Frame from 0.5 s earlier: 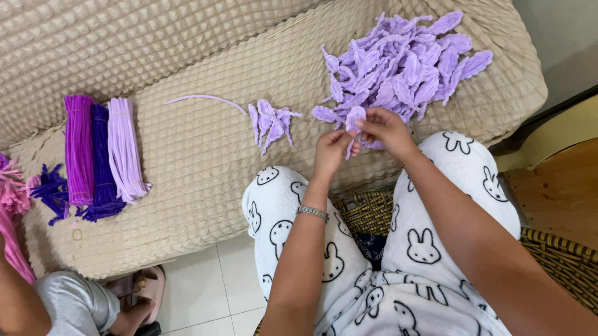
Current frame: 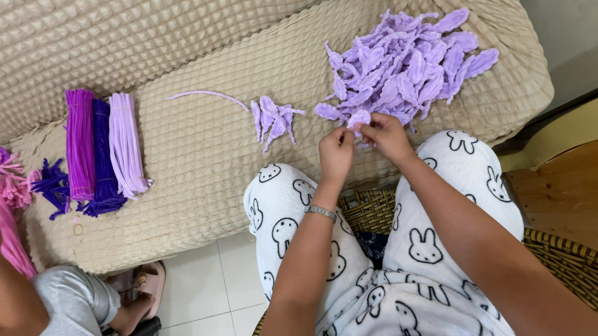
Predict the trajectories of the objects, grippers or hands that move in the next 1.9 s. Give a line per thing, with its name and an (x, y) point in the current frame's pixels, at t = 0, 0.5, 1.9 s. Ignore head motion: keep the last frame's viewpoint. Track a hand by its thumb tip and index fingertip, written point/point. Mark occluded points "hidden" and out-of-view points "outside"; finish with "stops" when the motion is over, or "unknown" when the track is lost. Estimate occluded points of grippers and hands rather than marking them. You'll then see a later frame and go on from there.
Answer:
lavender pipe-cleaner petal: (358, 120) (352, 121) (284, 98)
left hand: (350, 131)/(355, 136) (344, 129)/(347, 132) (332, 134)/(334, 134)
right hand: (355, 126)/(359, 129) (354, 122)/(356, 121) (390, 109)/(391, 81)

